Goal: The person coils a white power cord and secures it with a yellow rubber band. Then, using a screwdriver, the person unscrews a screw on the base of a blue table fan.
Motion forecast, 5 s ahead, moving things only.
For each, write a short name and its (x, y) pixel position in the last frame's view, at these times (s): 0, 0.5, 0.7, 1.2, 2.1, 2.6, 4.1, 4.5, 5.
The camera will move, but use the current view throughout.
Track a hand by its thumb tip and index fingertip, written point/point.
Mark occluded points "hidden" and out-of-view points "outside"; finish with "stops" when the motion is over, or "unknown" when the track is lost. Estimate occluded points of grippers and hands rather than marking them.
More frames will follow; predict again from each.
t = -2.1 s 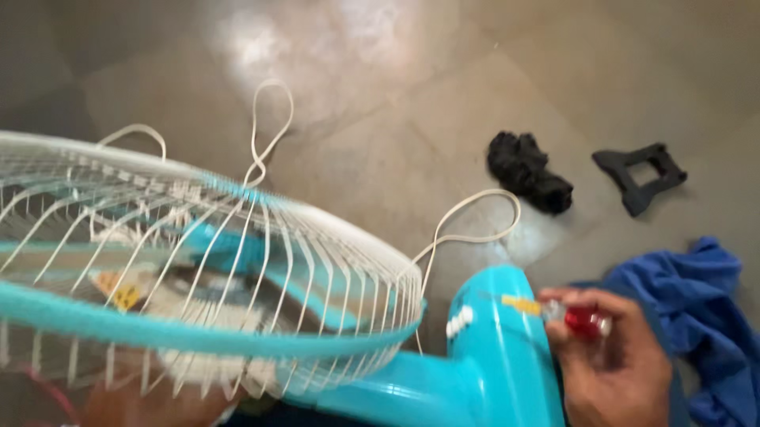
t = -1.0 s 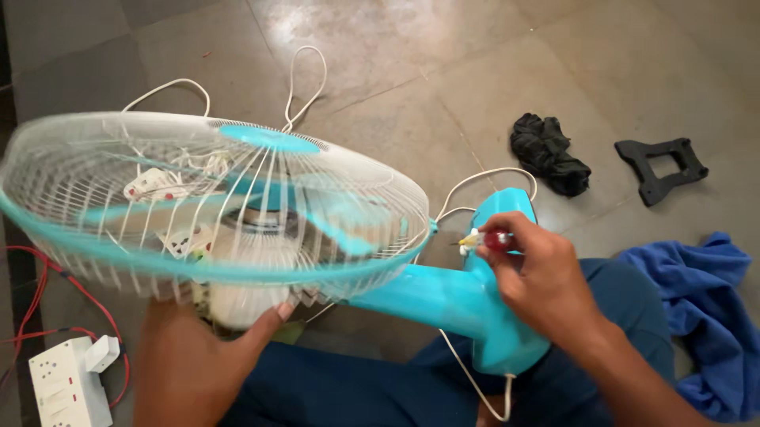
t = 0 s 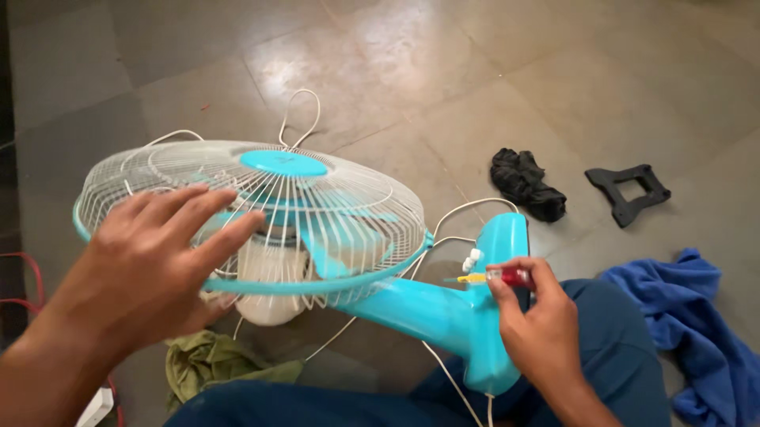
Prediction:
blue table fan with white grille: (309, 249) (288, 263) (304, 251) (306, 245) (293, 252) (299, 249) (289, 256) stops
red and yellow screwdriver: (490, 278) (493, 296) (503, 245) (482, 253) (475, 266) (478, 278) (468, 278) stops
left hand: (217, 289)/(251, 212) (206, 284)/(260, 184) (231, 274)/(281, 184) (261, 263)/(308, 172) (232, 280)/(278, 183) (228, 277)/(273, 189) (237, 271)/(267, 210) (231, 273)/(262, 214) (238, 274)/(266, 210)
right hand: (493, 281)/(502, 269) (497, 281)/(508, 280) (504, 257)/(513, 242) (485, 269)/(494, 242) (481, 284)/(489, 257) (483, 299)/(493, 274) (474, 296)/(481, 272) (472, 295)/(478, 270) (468, 296)/(472, 273)

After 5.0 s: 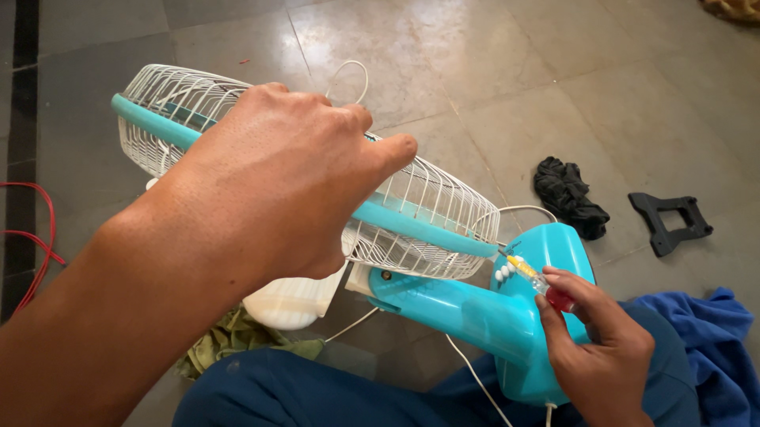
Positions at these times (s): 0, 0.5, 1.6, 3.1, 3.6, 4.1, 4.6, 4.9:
red and yellow screwdriver: (538, 281) (525, 272) (526, 264) (531, 259) (534, 264) (526, 257) stops
left hand: (317, 230)/(361, 163) (327, 234)/(366, 164) (312, 234)/(366, 168) (315, 240)/(370, 167) (311, 231)/(364, 169) (315, 235)/(369, 173) (321, 241)/(381, 164) (314, 254)/(380, 158)
right hand: (541, 299)/(552, 275) (524, 287)/(535, 264) (548, 292)/(509, 262) (538, 284)/(522, 259) (526, 265)/(557, 266) (530, 265)/(533, 235) (527, 264)/(522, 247) (522, 267)/(524, 249)

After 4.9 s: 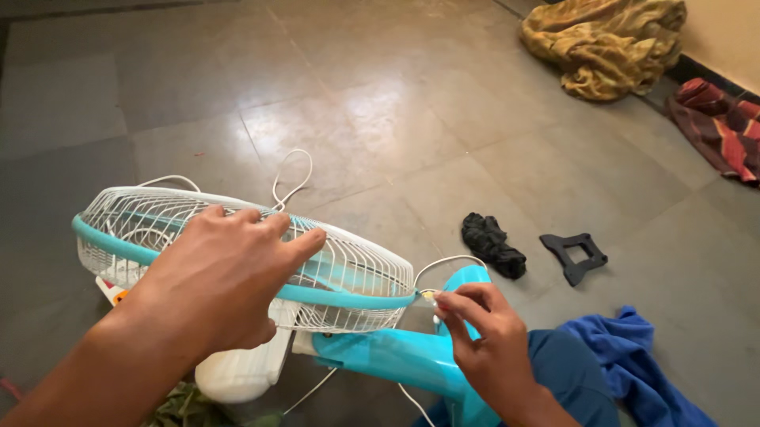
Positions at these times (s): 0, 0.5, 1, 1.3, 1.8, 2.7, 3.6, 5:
red and yellow screwdriver: (441, 300) (446, 302) (441, 307) (445, 304) (444, 310) (448, 309) (462, 297) (450, 314)
left hand: (260, 321)/(312, 234) (258, 319)/(308, 245) (264, 316)/(311, 246) (262, 315)/(314, 244) (256, 311)/(311, 246) (260, 312)/(315, 245) (254, 315)/(310, 251) (257, 319)/(311, 253)
right hand: (441, 310)/(439, 295) (450, 311)/(451, 293) (441, 331)/(431, 309) (449, 316)/(448, 297) (447, 325)/(443, 305) (453, 327)/(447, 298) (462, 300)/(473, 270) (452, 328)/(444, 315)

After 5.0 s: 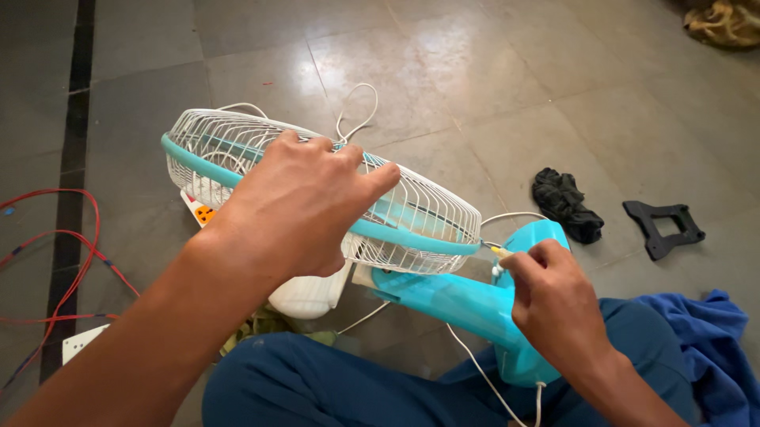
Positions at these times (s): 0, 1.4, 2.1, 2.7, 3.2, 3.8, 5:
red and yellow screwdriver: (514, 261) (520, 260) (515, 261) (517, 262) (519, 265) (518, 261) (496, 275)
right hand: (514, 275)/(508, 261) (508, 270)/(517, 239) (508, 279)/(512, 254) (522, 288)/(517, 276) (519, 269)/(532, 267) (517, 268)/(535, 253) (489, 290)/(499, 268)

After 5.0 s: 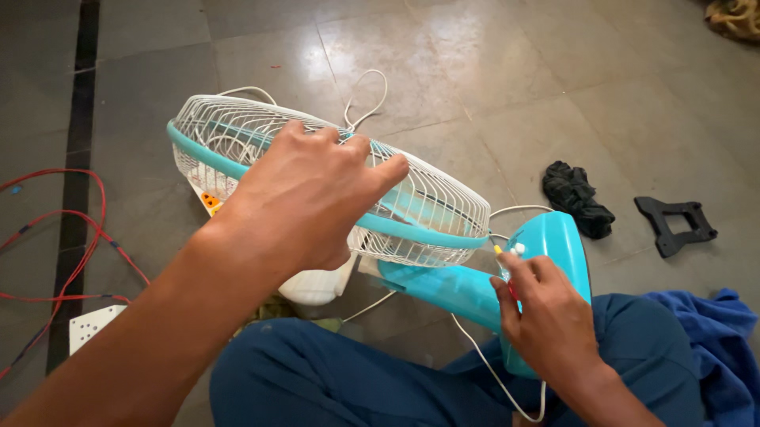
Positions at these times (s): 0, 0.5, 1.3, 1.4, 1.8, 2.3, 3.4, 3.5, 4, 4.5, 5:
red and yellow screwdriver: (505, 268) (510, 258) (514, 255) (513, 257) (515, 258) (511, 258) (510, 265) (506, 264) (499, 270) (509, 262) (497, 268)
right hand: (497, 283)/(508, 261) (509, 274)/(510, 263) (509, 266)/(515, 252) (511, 280)/(505, 257) (501, 272)/(522, 246) (509, 271)/(513, 261) (506, 289)/(501, 265) (501, 284)/(507, 255) (493, 283)/(494, 265) (508, 291)/(510, 258) (492, 286)/(491, 268)

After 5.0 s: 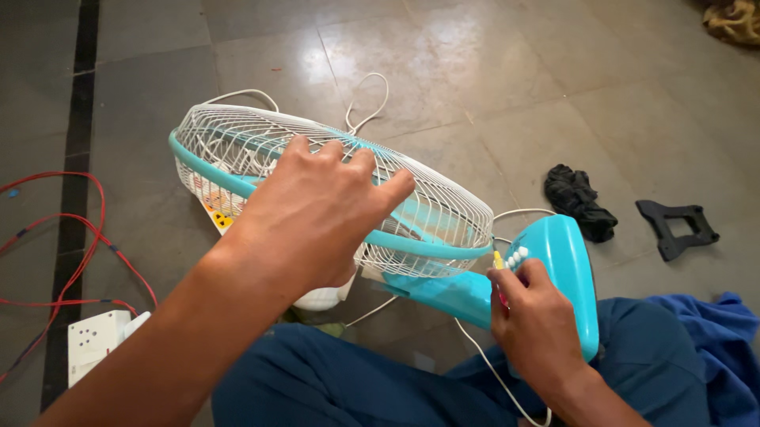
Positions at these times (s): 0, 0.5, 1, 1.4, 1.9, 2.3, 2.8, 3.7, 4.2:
red and yellow screwdriver: (500, 273) (512, 266) (508, 266) (503, 268) (514, 266) (514, 264) (516, 266) (513, 266) (510, 268)
right hand: (495, 291)/(494, 273) (517, 287)/(514, 260) (501, 279)/(512, 271) (504, 296)/(495, 273) (501, 271)/(519, 267) (519, 289)/(508, 269) (522, 276)/(533, 264) (506, 276)/(519, 268) (510, 299)/(501, 272)

